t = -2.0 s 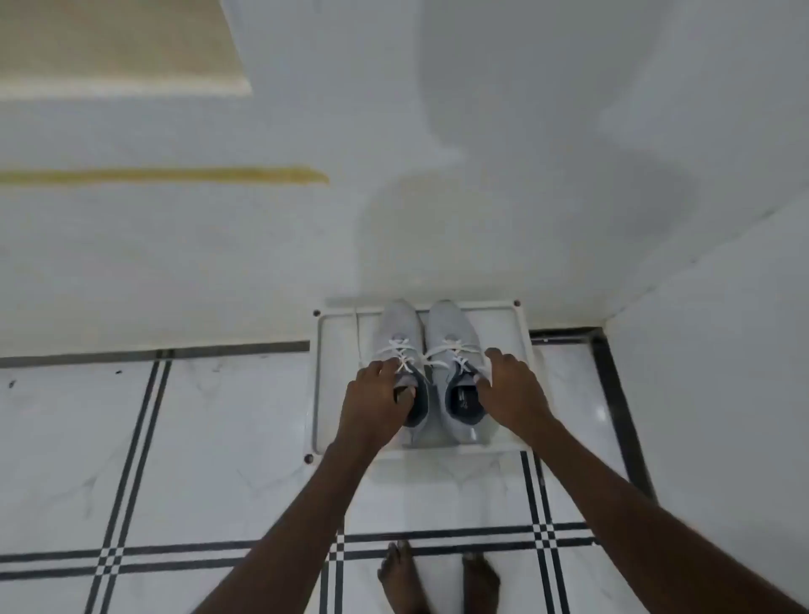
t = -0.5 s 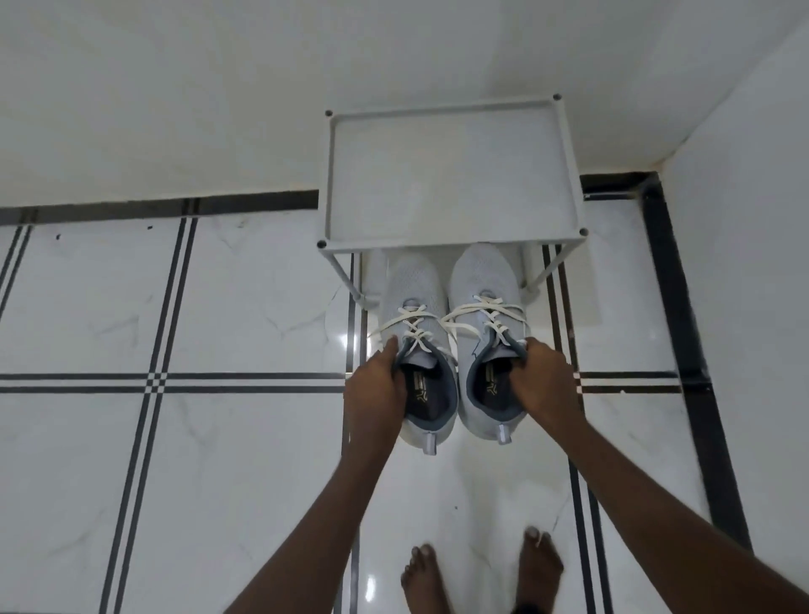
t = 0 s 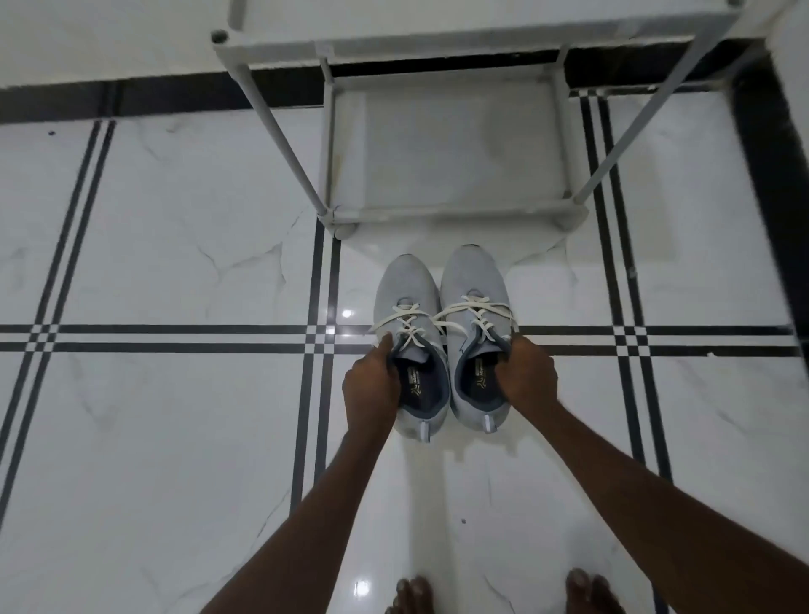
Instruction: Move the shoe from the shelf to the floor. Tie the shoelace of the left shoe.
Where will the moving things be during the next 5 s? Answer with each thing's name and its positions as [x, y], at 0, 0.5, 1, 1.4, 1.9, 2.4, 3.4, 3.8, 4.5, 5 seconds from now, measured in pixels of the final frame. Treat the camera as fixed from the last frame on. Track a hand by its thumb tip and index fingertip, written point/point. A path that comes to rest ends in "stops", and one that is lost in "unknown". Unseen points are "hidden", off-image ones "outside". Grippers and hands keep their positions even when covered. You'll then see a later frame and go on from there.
grey sneaker with white laces: [412, 342] [407, 335] [362, 330] [343, 337] [345, 328] [346, 330] [348, 351] [337, 355] stops
left hand: [386, 359]/[390, 332] [389, 353]/[386, 329] [349, 327]/[335, 345] [325, 311]/[322, 329] [313, 332]/[302, 341] [341, 329]/[327, 323] [300, 362]/[295, 367] [311, 304]/[314, 305] [327, 300]/[333, 300] [318, 311]/[332, 297]
right hand: [507, 358]/[511, 353] [465, 335]/[492, 304] [383, 318]/[388, 326] [377, 340]/[387, 349] [348, 331]/[367, 334] [362, 328]/[372, 336] [381, 334]/[390, 349] [357, 293]/[365, 300] [338, 299]/[327, 299] [344, 318]/[331, 321]

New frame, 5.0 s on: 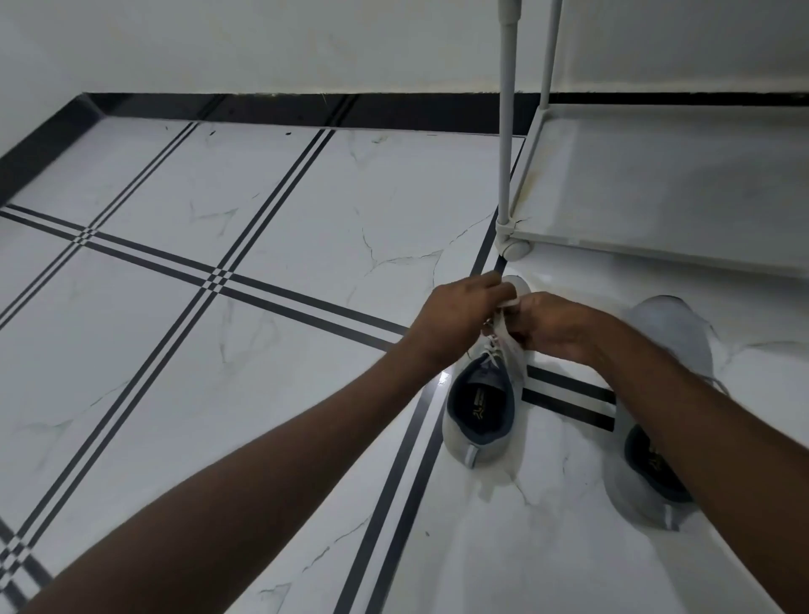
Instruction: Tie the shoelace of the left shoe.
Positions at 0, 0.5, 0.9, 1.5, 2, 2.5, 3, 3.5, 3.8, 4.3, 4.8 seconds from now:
left hand: [478, 312]/[502, 301] [416, 276]/[432, 282] [482, 335]/[468, 312] [473, 347]/[469, 339] [474, 351]/[462, 346] [456, 343]/[441, 358] [455, 354]/[441, 368] [426, 370]/[427, 385] [429, 311]/[424, 330] [473, 333]/[483, 332] [478, 334]/[484, 333]
right hand: [504, 333]/[487, 331] [540, 283]/[552, 293] [530, 340]/[536, 348] [504, 338]/[521, 360] [533, 342]/[530, 348] [543, 352]/[550, 366] [538, 349]/[567, 369] [555, 345]/[581, 363] [541, 310]/[535, 327] [497, 327]/[477, 326] [482, 320]/[494, 328]

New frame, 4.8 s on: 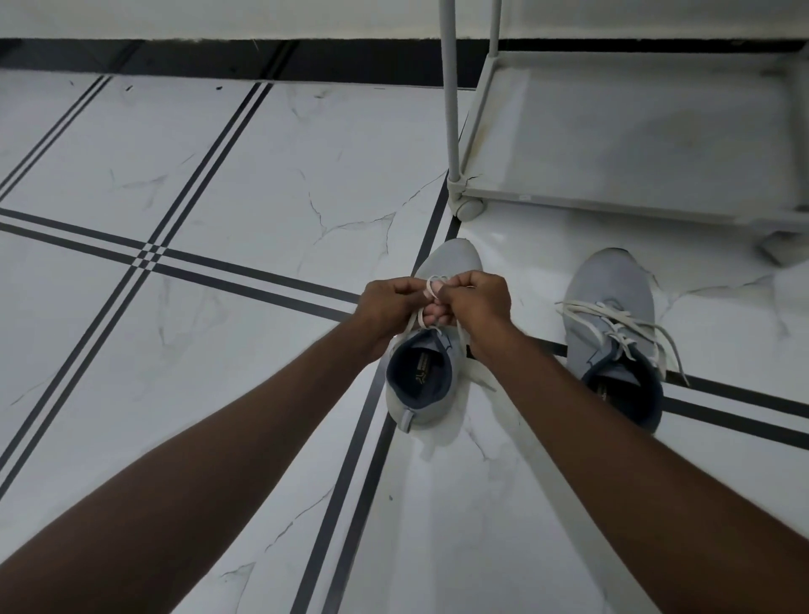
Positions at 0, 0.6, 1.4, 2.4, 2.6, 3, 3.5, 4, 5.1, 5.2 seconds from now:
grey sneaker with white laces: [430, 338] [427, 340] [443, 345] [467, 344] [472, 340] [476, 334] [472, 330] [475, 329] [461, 340] [459, 344]
left hand: [431, 297]/[437, 295] [415, 302]/[426, 297] [433, 289]/[446, 302] [451, 314]/[442, 316] [445, 312]/[442, 316] [433, 311]/[439, 310] [406, 297]/[426, 314] [403, 294]/[400, 311] [438, 338]/[424, 335] [435, 334]/[419, 337]
right hand: [435, 282]/[446, 289] [439, 308]/[438, 309] [448, 310]/[446, 305] [469, 315]/[452, 311] [464, 313]/[454, 315] [469, 301]/[469, 301] [490, 274]/[484, 276] [488, 283]/[493, 285] [448, 337]/[457, 335] [452, 332]/[457, 323]

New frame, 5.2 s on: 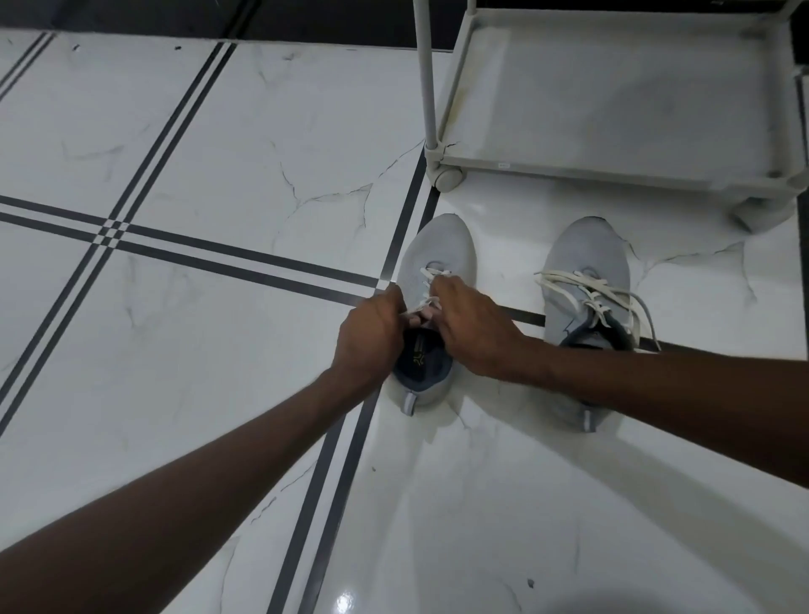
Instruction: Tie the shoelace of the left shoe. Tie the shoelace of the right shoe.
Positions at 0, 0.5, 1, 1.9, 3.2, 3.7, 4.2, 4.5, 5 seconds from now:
grey sneaker with white laces: [427, 313] [435, 325] [452, 314] [548, 297] stops
grey sneaker with white laces: [588, 317] [588, 317] [588, 317] [625, 319] [614, 327] [617, 327] [636, 328] [629, 326] [624, 326]
left hand: [411, 308]/[395, 311] [399, 316]/[394, 320] [414, 301]/[403, 322] [515, 305]/[498, 303] [553, 312]/[545, 321] [523, 277]/[511, 273] [653, 297]/[650, 288] [623, 264]/[624, 265] [590, 276]/[607, 262]
right hand: [429, 306]/[434, 297] [456, 309]/[473, 316] [452, 300]/[470, 286] [638, 308]/[663, 346] [629, 335]/[653, 367] [664, 309]/[684, 333] [660, 237]/[652, 231] [642, 261]/[629, 274] [638, 322]/[631, 339]

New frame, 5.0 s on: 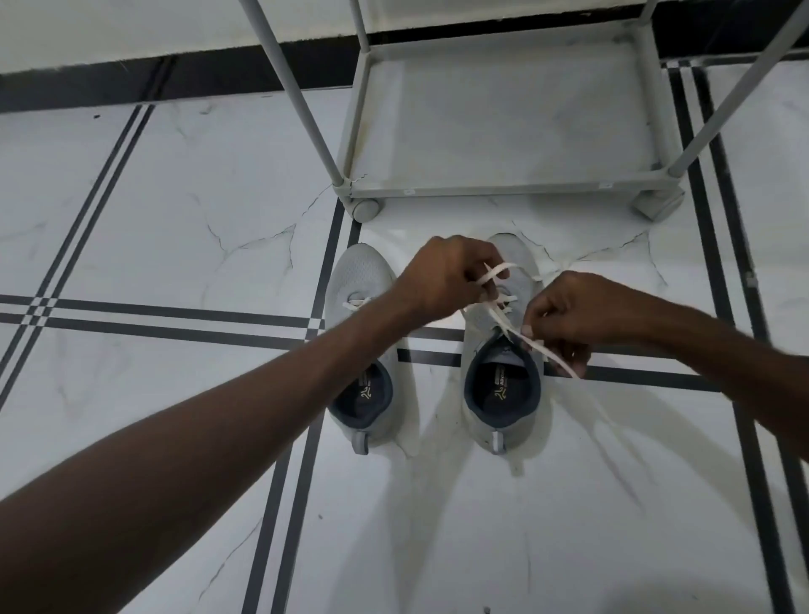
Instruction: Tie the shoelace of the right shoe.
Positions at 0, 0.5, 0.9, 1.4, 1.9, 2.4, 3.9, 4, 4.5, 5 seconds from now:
left hand: [487, 291]/[500, 275] [501, 271]/[510, 260] [438, 315]/[427, 274] [483, 317]/[477, 325] [431, 330]/[433, 356] [504, 283]/[501, 299] [512, 323]/[504, 322] [507, 323]/[507, 319] [465, 326]/[458, 329] [467, 345]/[460, 333]
right hand: [536, 329]/[532, 347] [532, 281]/[526, 291] [626, 328]/[633, 323] [524, 320]/[530, 342] [557, 329]/[575, 350] [540, 293]/[530, 311] [526, 316]/[518, 309] [528, 317]/[510, 314] [559, 320]/[564, 331] [544, 332]/[563, 335]

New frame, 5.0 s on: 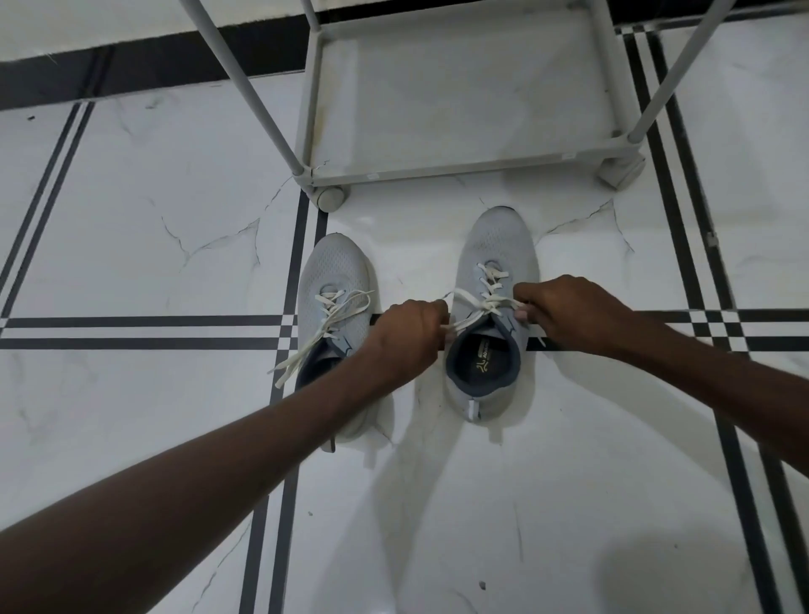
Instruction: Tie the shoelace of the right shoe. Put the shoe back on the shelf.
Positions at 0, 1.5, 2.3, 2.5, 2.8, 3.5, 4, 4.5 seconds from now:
grey sneaker with white laces: [334, 332] [334, 332] [334, 332] [334, 332] [336, 340] [270, 190] hidden hidden
grey sneaker with white laces: [490, 314] [501, 322] [473, 322] [472, 324] [460, 328] [495, 220] hidden hidden
left hand: [443, 328]/[436, 317] [472, 323]/[465, 321] [396, 307]/[387, 292] [314, 339]/[290, 301] [328, 389]/[317, 367] [278, 366]/[290, 320] unknown
right hand: [518, 308]/[536, 310] [506, 323]/[508, 310] [493, 310]/[513, 272] [459, 368]/[494, 352] [468, 377]/[488, 351] [541, 304]/[545, 270] unknown

